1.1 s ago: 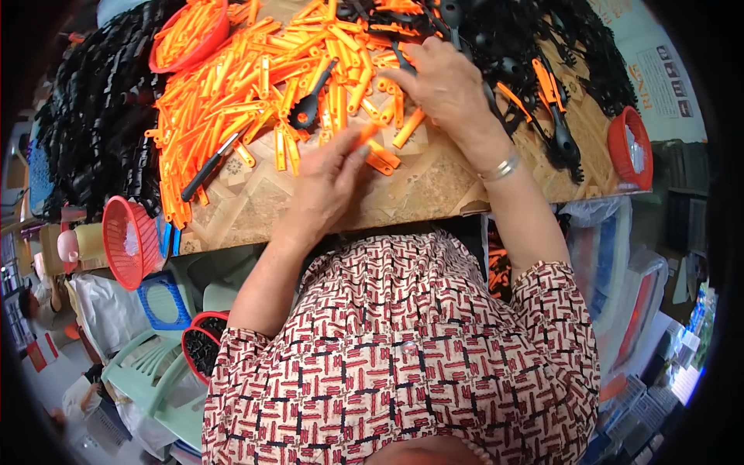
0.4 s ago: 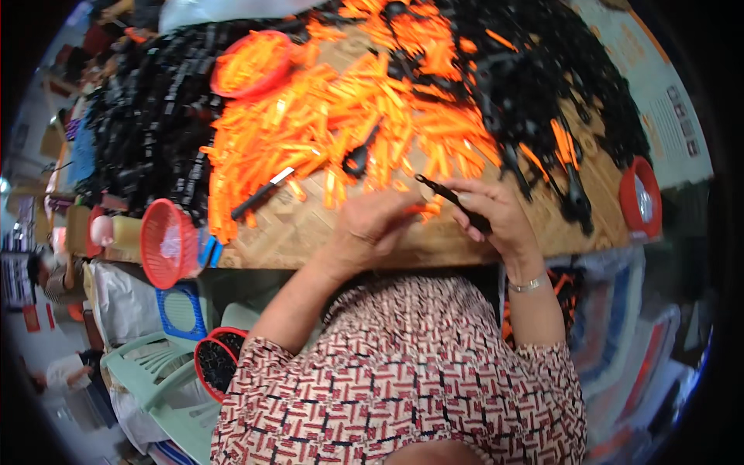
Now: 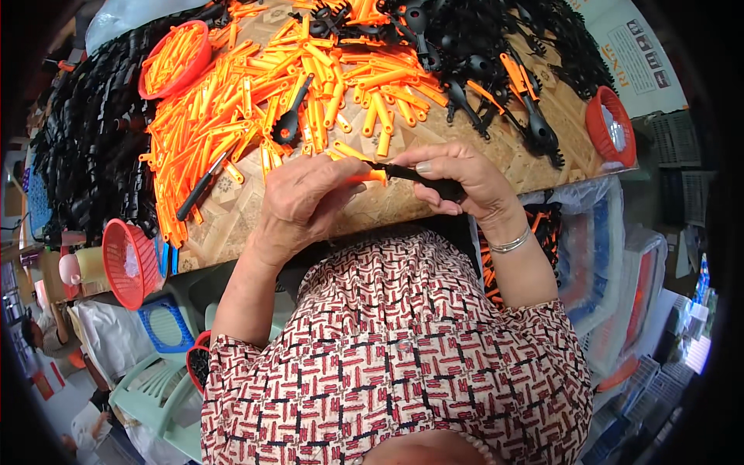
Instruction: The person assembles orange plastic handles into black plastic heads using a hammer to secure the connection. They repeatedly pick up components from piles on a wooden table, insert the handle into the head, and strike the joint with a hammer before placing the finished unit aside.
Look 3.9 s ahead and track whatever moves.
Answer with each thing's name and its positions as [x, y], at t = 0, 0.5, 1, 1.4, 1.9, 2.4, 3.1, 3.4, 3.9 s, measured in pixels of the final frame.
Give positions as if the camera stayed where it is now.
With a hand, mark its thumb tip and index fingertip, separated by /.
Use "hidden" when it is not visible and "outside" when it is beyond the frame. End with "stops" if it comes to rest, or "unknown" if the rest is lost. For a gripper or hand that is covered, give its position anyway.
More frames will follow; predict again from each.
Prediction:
black plastic utensil head: [423, 179] [418, 201] [405, 185] [465, 152] [534, 103] [524, 117] [505, 144] stops
orange plastic handle: [369, 177] [353, 203] [343, 195] [427, 139] [522, 87] [510, 85] stops
black plastic spoon head: [462, 102] [462, 102] [462, 102] [462, 102] [462, 102] [462, 102] [420, 134] [411, 179] [433, 172]
orange plastic handle: hidden hidden hidden hidden hidden hidden [332, 166] [385, 152] hidden
left hand: [355, 187]/[361, 172] [353, 203]/[362, 189] [288, 111]/[282, 92] [306, 70]/[288, 34] [375, 167]/[379, 130] [416, 122]/[421, 93] [336, 126]/[331, 115] [379, 161]/[387, 156] [344, 133]/[351, 130]
right hand: [424, 163]/[393, 163] [410, 194]/[384, 189] [412, 187]/[390, 173] [469, 156]/[456, 135] [524, 99]/[544, 81] [480, 116]/[505, 83] [429, 143]/[436, 136] [428, 175]/[416, 156] [425, 149]/[414, 137]

